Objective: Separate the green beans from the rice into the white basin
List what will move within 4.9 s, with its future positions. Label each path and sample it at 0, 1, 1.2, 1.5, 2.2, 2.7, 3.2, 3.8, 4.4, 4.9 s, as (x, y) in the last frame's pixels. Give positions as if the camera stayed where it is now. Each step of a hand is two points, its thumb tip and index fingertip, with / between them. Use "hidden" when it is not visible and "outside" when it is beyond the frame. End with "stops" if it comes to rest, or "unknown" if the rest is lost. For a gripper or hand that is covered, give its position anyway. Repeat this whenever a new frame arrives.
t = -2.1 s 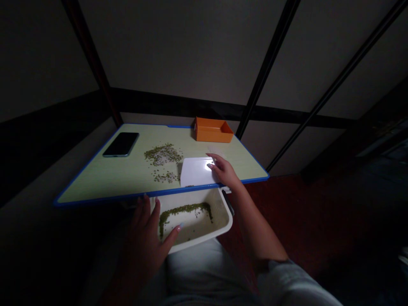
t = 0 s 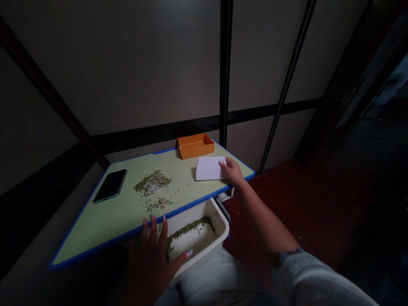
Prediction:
white plastic scraper: (210, 168) (208, 171) (208, 171) (206, 171) (207, 173) (204, 171) (210, 168) (204, 171) (205, 167) (198, 169)
right hand: (218, 162)/(220, 164) (214, 165)/(217, 167) (214, 165)/(217, 167) (213, 164)/(217, 167) (213, 166)/(218, 169) (211, 166)/(217, 169) (217, 163)/(221, 166) (210, 166)/(217, 169) (213, 163)/(217, 165) (205, 164)/(208, 166)

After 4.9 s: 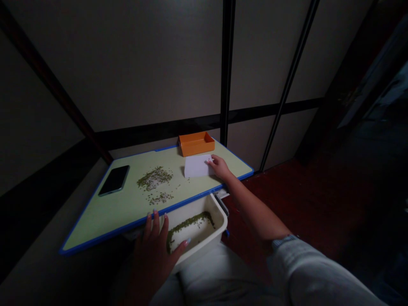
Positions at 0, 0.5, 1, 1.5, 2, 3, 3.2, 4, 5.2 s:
white plastic scraper: (198, 166) (200, 168) (202, 167) (202, 168) (201, 168) (203, 170) (201, 169) (198, 177) (193, 183)
right hand: (205, 161)/(208, 163) (207, 160)/(207, 160) (210, 160)/(208, 159) (209, 160)/(208, 160) (209, 160)/(208, 161) (209, 160)/(212, 164) (208, 162)/(211, 165) (203, 168)/(207, 171) (199, 175)/(205, 179)

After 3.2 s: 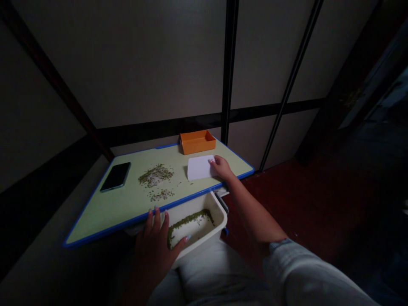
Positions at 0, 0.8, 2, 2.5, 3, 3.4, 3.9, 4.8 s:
white plastic scraper: (201, 167) (198, 175) (193, 181) (193, 182) (194, 181) (197, 173) (199, 171) (201, 170)
right hand: (208, 161)/(211, 164) (204, 166)/(208, 169) (199, 173)/(205, 177) (199, 173)/(204, 177) (199, 173)/(204, 176) (204, 166)/(206, 170) (208, 163)/(210, 167) (210, 161)/(212, 166)

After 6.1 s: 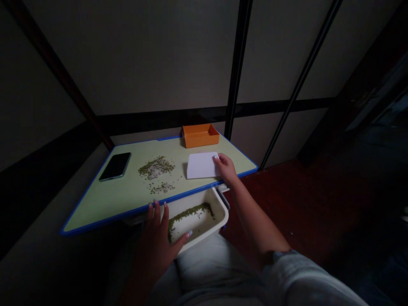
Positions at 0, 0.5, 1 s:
left hand: (183, 231)/(166, 205) (189, 237)/(168, 205) (192, 236)/(171, 203)

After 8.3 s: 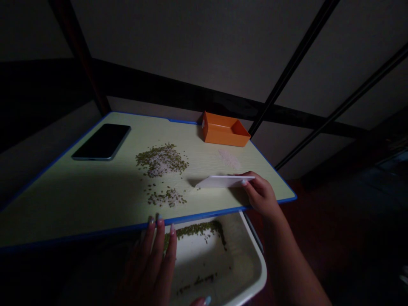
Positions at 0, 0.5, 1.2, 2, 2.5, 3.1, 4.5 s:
white plastic scraper: (225, 181) (220, 181) (220, 185) (216, 183) (215, 185) (217, 187) (217, 191)
right hand: (241, 181)/(237, 185) (236, 181)/(232, 186) (238, 182)/(234, 187) (232, 182)/(229, 186) (231, 184)/(226, 189) (235, 183)/(232, 189) (235, 185)/(232, 191)

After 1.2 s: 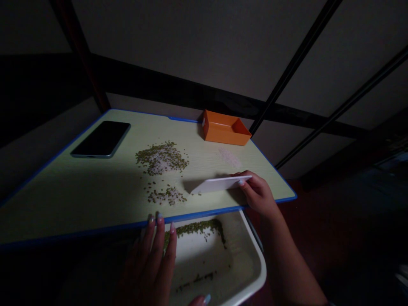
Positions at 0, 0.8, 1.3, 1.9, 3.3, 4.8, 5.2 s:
white plastic scraper: (221, 184) (216, 182) (215, 183) (217, 185) (217, 190) (215, 189) (220, 186)
right hand: (238, 180)/(234, 186) (233, 181)/(229, 185) (232, 183)/(227, 188) (235, 182)/(232, 187) (235, 184)/(232, 190) (229, 184)/(226, 167) (235, 181)/(234, 171)

